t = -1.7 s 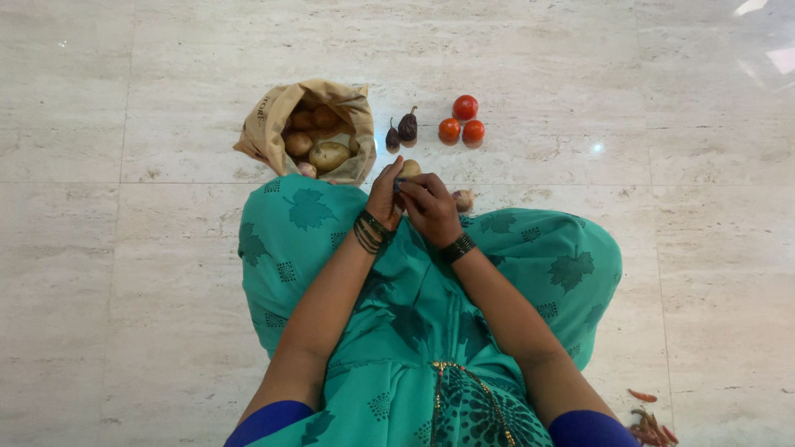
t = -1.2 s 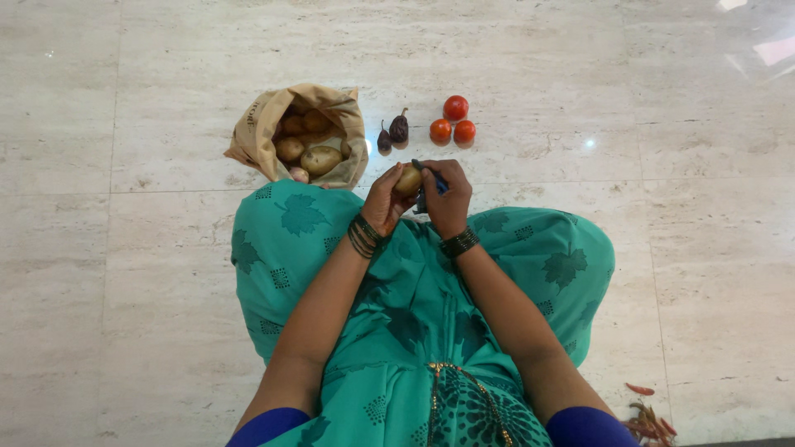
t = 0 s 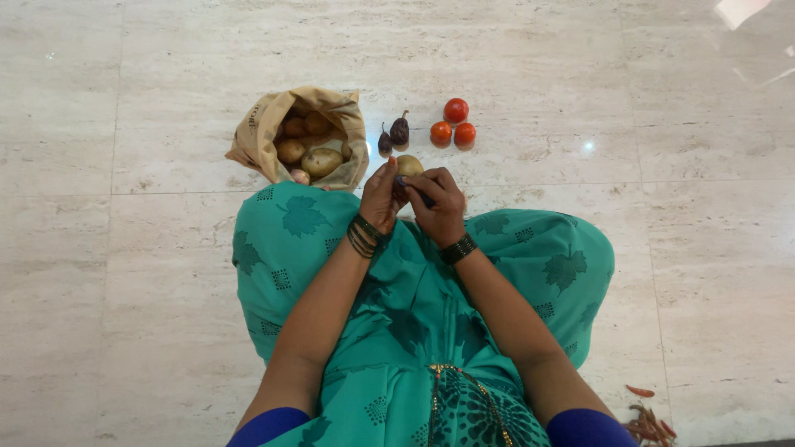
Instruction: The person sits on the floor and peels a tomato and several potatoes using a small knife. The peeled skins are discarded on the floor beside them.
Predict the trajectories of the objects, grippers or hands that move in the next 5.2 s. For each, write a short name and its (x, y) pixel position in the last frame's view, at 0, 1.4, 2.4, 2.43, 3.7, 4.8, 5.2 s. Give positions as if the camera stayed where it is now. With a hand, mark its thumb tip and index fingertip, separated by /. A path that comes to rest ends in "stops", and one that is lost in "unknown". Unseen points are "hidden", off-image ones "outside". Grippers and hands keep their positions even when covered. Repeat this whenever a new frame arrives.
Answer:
small round potato: (409, 169) (403, 170) (409, 181) (412, 182) (407, 173) (397, 183) (395, 189)
dark blue cloth: (410, 187) (399, 188) (433, 183) (436, 180) (423, 187) (395, 190) (420, 192)
left hand: (390, 158)/(404, 165) (385, 161)/(402, 163) (397, 160)/(416, 163) (398, 161)/(417, 164) (391, 162)/(410, 163) (378, 158)/(411, 164) (367, 161)/(404, 170)
right hand: (410, 187)/(408, 178) (402, 191)/(401, 183) (426, 171)/(427, 164) (428, 169)/(429, 163) (417, 181)/(417, 173) (399, 202)/(396, 191) (414, 183)/(412, 175)

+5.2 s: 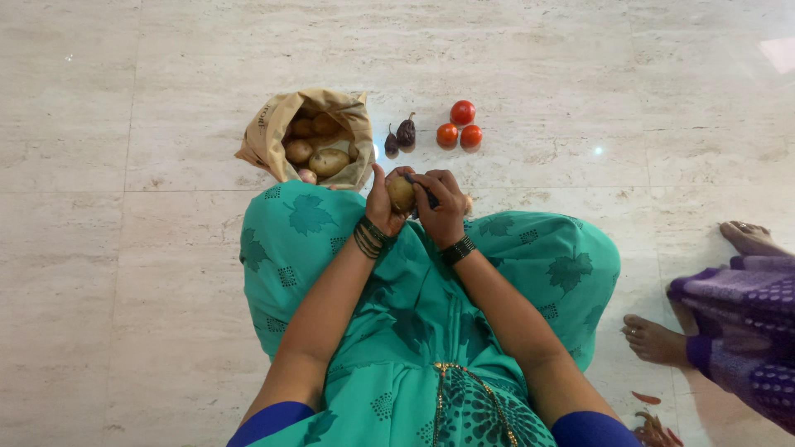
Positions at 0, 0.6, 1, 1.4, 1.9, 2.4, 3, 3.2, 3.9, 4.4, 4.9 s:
small round potato: (400, 191) (397, 185) (398, 177) (395, 178) (400, 184) (404, 188) (396, 180) (401, 186) (405, 175) (415, 182) (411, 186)
dark blue cloth: (424, 194) (410, 183) (398, 190) (401, 187) (418, 188) (425, 195) (407, 191) (424, 194) (470, 163) (475, 164) (466, 161)
left hand: (372, 163)/(408, 172) (362, 161)/(406, 171) (369, 160)/(405, 166) (368, 161)/(400, 166) (374, 163)/(410, 166) (382, 162)/(411, 174) (366, 162)/(400, 166) (373, 160)/(405, 169) (415, 176)/(397, 160) (427, 199)/(416, 169) (341, 155)/(320, 133)
right hand: (418, 185)/(415, 177) (413, 190)/(410, 180) (402, 203)/(397, 191) (404, 197)/(402, 188) (416, 189)/(413, 178) (419, 184)/(416, 174) (409, 196)/(407, 188) (419, 186)/(419, 178) (472, 148)/(472, 144) (478, 147)/(477, 143) (475, 168)/(477, 133)

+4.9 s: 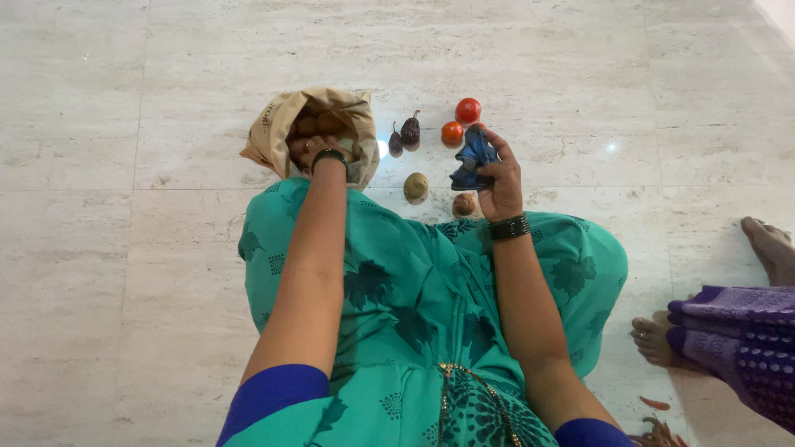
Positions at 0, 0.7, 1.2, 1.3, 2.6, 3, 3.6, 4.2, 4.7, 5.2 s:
dark blue cloth: (473, 161) (472, 167) (464, 171) (459, 173) (400, 207) (433, 184) (434, 188) (421, 191) (395, 207) (415, 192)
large oblong potato: (338, 149) (335, 129) (392, 184) (395, 194) (406, 197) (414, 204) (417, 208) (411, 208) (398, 194) (411, 204)
left hand: (348, 155)/(327, 133) (355, 144)/(318, 126) (388, 172)/(391, 161) (395, 178)/(400, 166) (374, 167)/(415, 165) (381, 170)/(426, 174) (385, 177)/(424, 176) (371, 173)/(417, 173) (360, 171)/(403, 168) (396, 177)/(414, 172)
right hand: (483, 168)/(485, 132) (491, 153)/(482, 161) (461, 175)/(472, 147) (460, 174)/(462, 155) (411, 220)/(401, 205) (435, 185)/(430, 173) (434, 184)/(430, 176) (429, 193)/(422, 183) (406, 227)/(390, 213) (419, 197)/(416, 185)

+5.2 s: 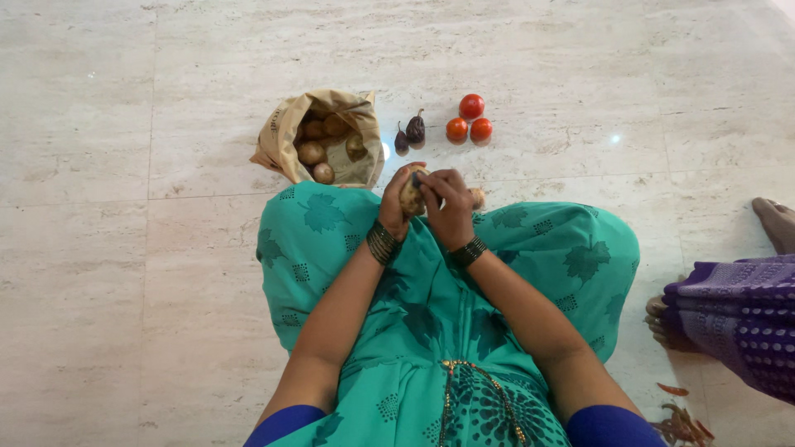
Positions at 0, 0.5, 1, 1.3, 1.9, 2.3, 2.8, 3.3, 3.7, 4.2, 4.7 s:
dark blue cloth: (420, 184) (434, 172) (404, 197) (431, 175) (437, 179) (408, 194) (432, 177) (431, 177) (407, 197) (408, 191) (430, 176)
large oblong potato: (414, 192) (417, 190) (404, 186) (419, 195) (420, 196) (396, 183) (420, 194) (417, 193) (409, 186) (404, 187) (414, 193)
left hand: (402, 171)/(420, 165) (402, 170)/(425, 161) (388, 174)/(405, 168) (406, 176)/(421, 170) (407, 176)/(424, 168) (379, 173)/(394, 167) (410, 173)/(428, 171) (407, 170)/(429, 162) (393, 173)/(412, 164) (386, 165)/(406, 161) (398, 169)/(419, 165)
right hand: (424, 188)/(421, 176) (436, 172)/(433, 161) (415, 212)/(404, 202) (435, 182)/(431, 170) (442, 179)/(435, 167) (411, 210)/(400, 198) (439, 182)/(431, 170) (439, 178)/(433, 165) (413, 221)/(402, 203) (419, 199)/(411, 185) (439, 176)/(432, 165)

